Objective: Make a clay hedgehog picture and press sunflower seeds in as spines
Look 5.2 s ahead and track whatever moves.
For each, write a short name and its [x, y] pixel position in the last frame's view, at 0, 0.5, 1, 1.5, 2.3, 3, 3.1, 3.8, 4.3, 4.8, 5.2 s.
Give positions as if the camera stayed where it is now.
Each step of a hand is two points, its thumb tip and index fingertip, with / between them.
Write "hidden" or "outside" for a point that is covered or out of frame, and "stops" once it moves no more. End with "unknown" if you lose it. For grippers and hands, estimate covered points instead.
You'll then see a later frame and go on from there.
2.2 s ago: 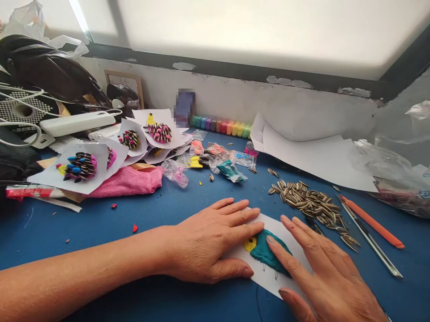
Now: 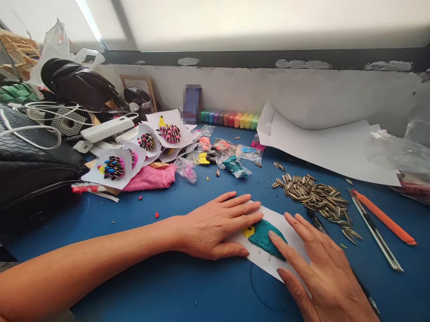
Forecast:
left hand: [250, 260]/[265, 217] [249, 261]/[265, 220] [250, 260]/[266, 218] [249, 260]/[266, 221] [249, 260]/[268, 229] [249, 257]/[269, 233] [249, 257]/[268, 235] [248, 258]/[267, 225] [248, 259]/[267, 224] [248, 260]/[267, 224] [248, 260]/[265, 220]
right hand: [279, 267]/[270, 235] [280, 274]/[267, 245] [276, 275]/[268, 238] [276, 269]/[270, 235] [293, 270]/[282, 242] [295, 271]/[282, 242] [293, 271]/[280, 241] [295, 267]/[284, 236] [297, 274]/[283, 250] [300, 273]/[287, 242] [293, 273]/[285, 242]

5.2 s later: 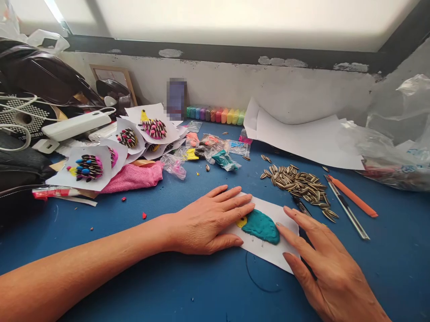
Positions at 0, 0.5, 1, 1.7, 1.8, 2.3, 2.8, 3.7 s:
right hand: [286, 253]/[277, 226] [288, 257]/[275, 237] [269, 261]/[258, 230] [259, 261]/[246, 231] [260, 261]/[247, 231] [262, 262]/[253, 228] [258, 261]/[249, 226] [290, 251]/[277, 235]

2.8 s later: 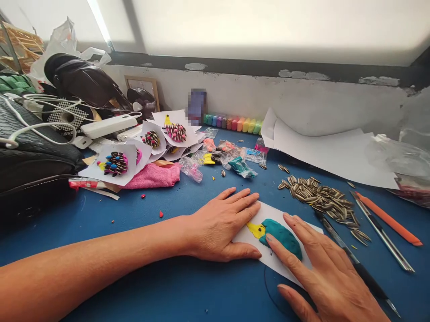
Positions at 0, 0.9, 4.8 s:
teal clay in clear plastic bag: [241, 167] [241, 167] [252, 162]
left hand: [263, 261]/[263, 207] [248, 247]/[265, 215] [250, 166]/[255, 165]
right hand: [278, 279]/[269, 238] [317, 272]/[301, 251] unknown

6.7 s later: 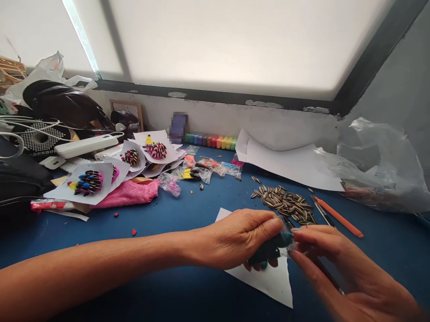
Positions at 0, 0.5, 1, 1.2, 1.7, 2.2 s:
teal clay in clear plastic bag: [274, 242] [274, 248] [272, 261] [275, 245] [272, 243] [269, 248]
left hand: [291, 221]/[286, 252] [291, 222]/[301, 234] [302, 246]/[309, 244] [291, 272]/[303, 236] [309, 263]/[284, 257] [297, 223]/[289, 256]
right hand: [292, 255]/[292, 238] [288, 244]/[283, 263] [279, 261]/[272, 259] [290, 248]/[288, 249] [295, 250]/[290, 242] [291, 250]/[293, 250]

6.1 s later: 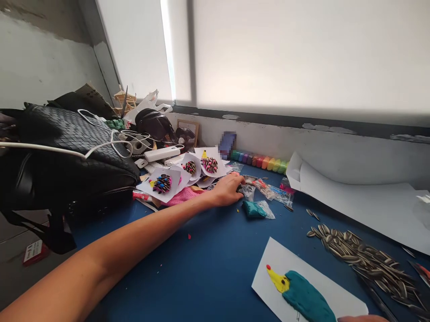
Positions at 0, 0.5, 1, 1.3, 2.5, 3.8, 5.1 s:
black clay in clear plastic bag: [246, 191] [279, 202] [369, 291] [352, 272] [353, 265] [348, 278] [338, 260]
left hand: [247, 192]/[246, 183] [278, 209]/[281, 194] [386, 304]/[392, 281] [354, 252]/[354, 251] [395, 285]/[338, 269] [379, 283]/[345, 266] [354, 287]/[337, 257]

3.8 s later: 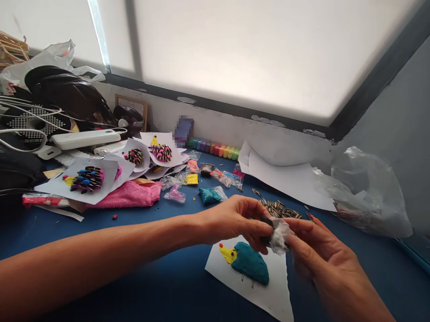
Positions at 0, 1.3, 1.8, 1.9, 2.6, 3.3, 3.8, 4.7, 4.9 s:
black clay in clear plastic bag: [275, 235] [270, 224] [267, 225] [267, 225] [269, 224] [274, 226] [277, 234] [277, 232] [278, 230]
left hand: [293, 235]/[274, 226] [279, 241]/[270, 221] [269, 242]/[269, 217] [267, 241]/[270, 216] [266, 244]/[274, 216] [270, 226]/[265, 213] [282, 239]/[270, 235] [274, 231]/[274, 232] [276, 231]/[273, 230]
right hand: [284, 230]/[280, 227] [277, 244]/[271, 229] [281, 241]/[274, 232] [278, 241]/[273, 234] [283, 237]/[277, 230] [285, 238]/[280, 237] [281, 240]/[282, 243] [285, 240]/[287, 247] [285, 236]/[290, 247]

